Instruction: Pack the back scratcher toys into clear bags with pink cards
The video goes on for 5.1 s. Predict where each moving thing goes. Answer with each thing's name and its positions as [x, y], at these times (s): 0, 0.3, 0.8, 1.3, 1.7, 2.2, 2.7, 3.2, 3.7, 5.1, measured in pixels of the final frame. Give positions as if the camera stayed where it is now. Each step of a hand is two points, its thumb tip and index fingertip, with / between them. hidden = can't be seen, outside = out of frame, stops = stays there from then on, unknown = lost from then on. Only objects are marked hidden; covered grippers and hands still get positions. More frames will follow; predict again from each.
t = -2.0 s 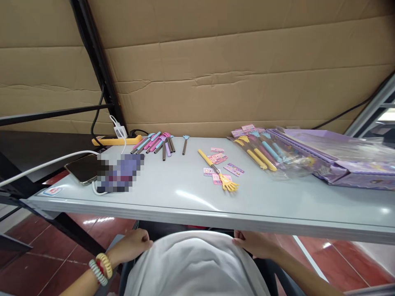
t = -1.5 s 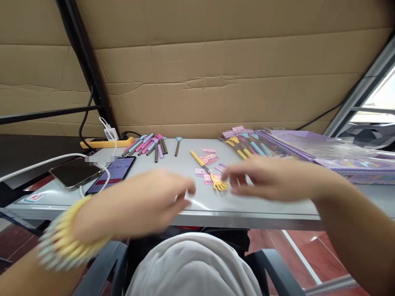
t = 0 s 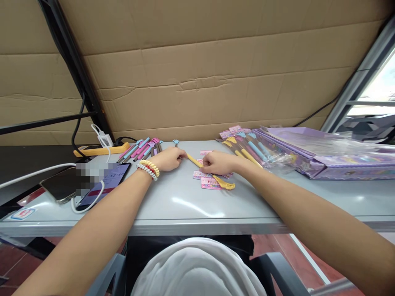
yellow hand-shaped back scratcher: [210, 173] [211, 171] [208, 125] [221, 131] [209, 131] [213, 134] [192, 134] [195, 137] [194, 138] [192, 127]
left hand: [180, 160]/[187, 158] [185, 157]/[189, 149] [192, 148]/[190, 150] [179, 146]/[179, 144] [187, 151]/[185, 153] [201, 152]/[199, 155] [178, 143]/[178, 145] [179, 144]/[179, 147] [180, 145]/[179, 147] [187, 150]/[182, 151]
right hand: [202, 171]/[211, 171] [202, 167]/[211, 170] [200, 148]/[198, 147] [205, 137]/[210, 146] [206, 136]/[217, 148] [199, 142]/[201, 152] [217, 149]/[222, 151] [318, 128]/[336, 131] [293, 123]/[301, 127] [190, 179]/[186, 171]

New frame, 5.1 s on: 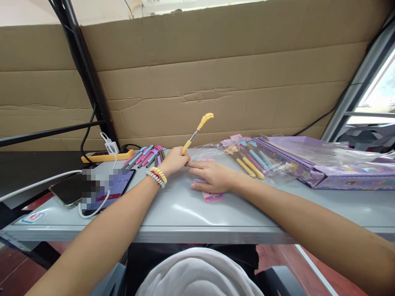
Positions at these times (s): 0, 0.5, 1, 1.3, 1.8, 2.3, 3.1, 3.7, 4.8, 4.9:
yellow hand-shaped back scratcher: [194, 135] [203, 141] [195, 143] [192, 144] [195, 153] [196, 156] [199, 153] [201, 154] [219, 146] [219, 146]
clear plastic bag: [209, 153] [208, 156] [211, 148] [215, 150] [226, 137] [226, 137] [224, 136] [215, 145] [232, 136] [237, 134]
left hand: [189, 157]/[185, 158] [194, 158]/[187, 161] [196, 151]/[184, 159] [194, 150]/[183, 158] [193, 158]/[189, 163] [193, 159]/[190, 165] [196, 156]/[193, 166] [199, 156]/[199, 155] [199, 165]/[201, 151] [200, 165]/[201, 149]
right hand: [193, 185]/[189, 178] [210, 159]/[209, 147] [220, 139]/[221, 148] [219, 145]/[225, 142] [229, 138]/[239, 127] [230, 136]/[240, 128] [230, 135]/[239, 128] [214, 143]/[217, 138] [217, 142]/[221, 136] [214, 144]/[217, 140]

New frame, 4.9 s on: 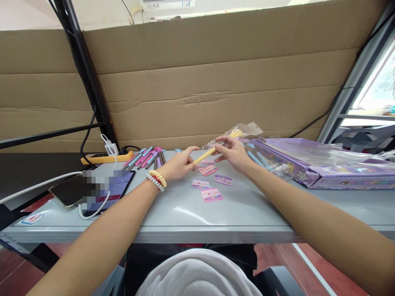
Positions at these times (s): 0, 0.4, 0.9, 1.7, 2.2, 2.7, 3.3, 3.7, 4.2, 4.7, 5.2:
yellow hand-shaped back scratcher: [217, 148] [221, 145] [221, 144] [214, 143] [212, 148] [212, 152] [205, 149] [195, 147] [177, 144] [179, 144] [189, 143]
clear plastic bag: [235, 136] [236, 132] [234, 133] [216, 138] [213, 144] [213, 148] [204, 146] [193, 145] [175, 143] [176, 140] [184, 135]
left hand: [199, 166]/[200, 150] [202, 166]/[202, 150] [198, 166]/[201, 162] [202, 171]/[200, 158] [202, 166]/[206, 158] [206, 169]/[210, 163] [207, 171]/[209, 164] [199, 149]/[197, 157] [188, 144]/[186, 150] [192, 147]/[189, 153] [206, 160]/[198, 155]
right hand: [213, 146]/[216, 142] [208, 151]/[210, 147] [210, 151]/[212, 147] [202, 169]/[201, 164] [203, 170]/[200, 165] [205, 169]/[204, 166] [202, 168]/[204, 169] [203, 177]/[200, 174] [210, 173]/[199, 164] [201, 166]/[204, 167] [200, 163]/[207, 164]

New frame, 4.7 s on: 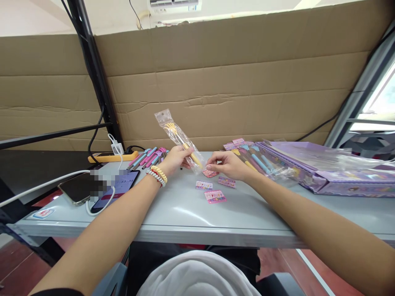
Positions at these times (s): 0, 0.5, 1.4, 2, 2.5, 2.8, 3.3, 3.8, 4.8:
yellow hand-shaped back scratcher: [184, 145] [194, 144] [197, 145] [197, 144] [200, 144] [202, 143] [201, 139] [202, 138] [209, 144]
clear plastic bag: [180, 141] [189, 136] [192, 138] [194, 136] [199, 135] [200, 136] [200, 132] [201, 129] [216, 133]
left hand: [196, 148]/[193, 154] [210, 161]/[202, 156] [211, 168]/[208, 159] [213, 171]/[207, 162] [212, 174]/[212, 165] [213, 167]/[211, 165] [214, 168]/[210, 166] [213, 166]/[211, 164] [199, 166]/[197, 168]
right hand: [206, 168]/[208, 168] [204, 164]/[211, 166] [205, 165]/[212, 177] [204, 166]/[212, 179] [205, 169]/[212, 181] [205, 163]/[211, 174] [206, 161]/[212, 174] [206, 161]/[212, 174] [218, 186]/[226, 180]

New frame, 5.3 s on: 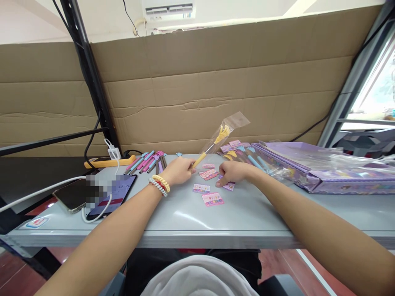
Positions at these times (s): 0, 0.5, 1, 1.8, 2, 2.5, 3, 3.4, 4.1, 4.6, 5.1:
yellow hand-shaped back scratcher: [210, 149] [210, 148] [207, 149] [202, 147] [202, 148] [204, 150] [204, 150] [204, 151] [202, 149] stops
purple-pink printed card: [226, 185] [223, 164] [225, 145] [236, 137] [236, 138] [242, 139] [242, 136] stops
left hand: [194, 170]/[195, 171] [193, 170]/[194, 172] [191, 168]/[191, 170] [179, 161]/[182, 162] stops
right hand: [218, 187]/[226, 179] [220, 163]/[225, 162] [225, 148]/[233, 152] [234, 140]/[241, 147] [234, 140]/[241, 147] [238, 136]/[243, 145] [240, 136]/[247, 143] [241, 134]/[251, 130] [241, 131]/[248, 128] [247, 137]/[245, 128] [241, 133]/[241, 129]

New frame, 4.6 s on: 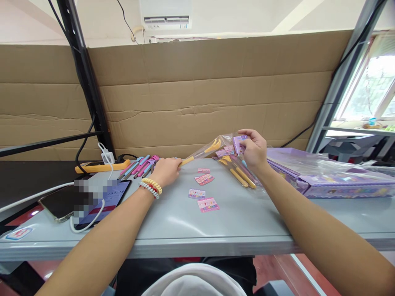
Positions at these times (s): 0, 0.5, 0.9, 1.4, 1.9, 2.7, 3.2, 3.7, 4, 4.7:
yellow hand-shaped back scratcher: [199, 154] [198, 153] [197, 153] [194, 151] [198, 151] [208, 158] [208, 160] [208, 162] [208, 161] [209, 166]
clear plastic bag: [210, 148] [209, 146] [209, 147] [201, 145] [206, 143] [217, 151] [217, 153] [217, 155] [217, 156] [218, 161]
purple-pink printed card: [240, 143] [238, 142] [237, 144] [232, 145] [230, 146] [241, 138] [242, 139] [241, 142] [241, 143] [240, 148]
left hand: [177, 168]/[180, 168] [176, 167]/[177, 168] [175, 167]/[176, 167] [176, 168]/[177, 169] [180, 169]/[183, 170] [186, 172]/[184, 176] [186, 173]/[185, 177] [186, 174]/[186, 177] [185, 174]/[185, 177] [188, 179]/[184, 182]
right hand: [241, 143]/[239, 134] [235, 139]/[235, 135] [238, 138]/[241, 130] [230, 146]/[236, 139] [227, 145]/[229, 146] [242, 142]/[245, 146] [241, 142]/[242, 138] [240, 144]/[238, 147] [239, 142]/[239, 148] [242, 150]/[241, 152]

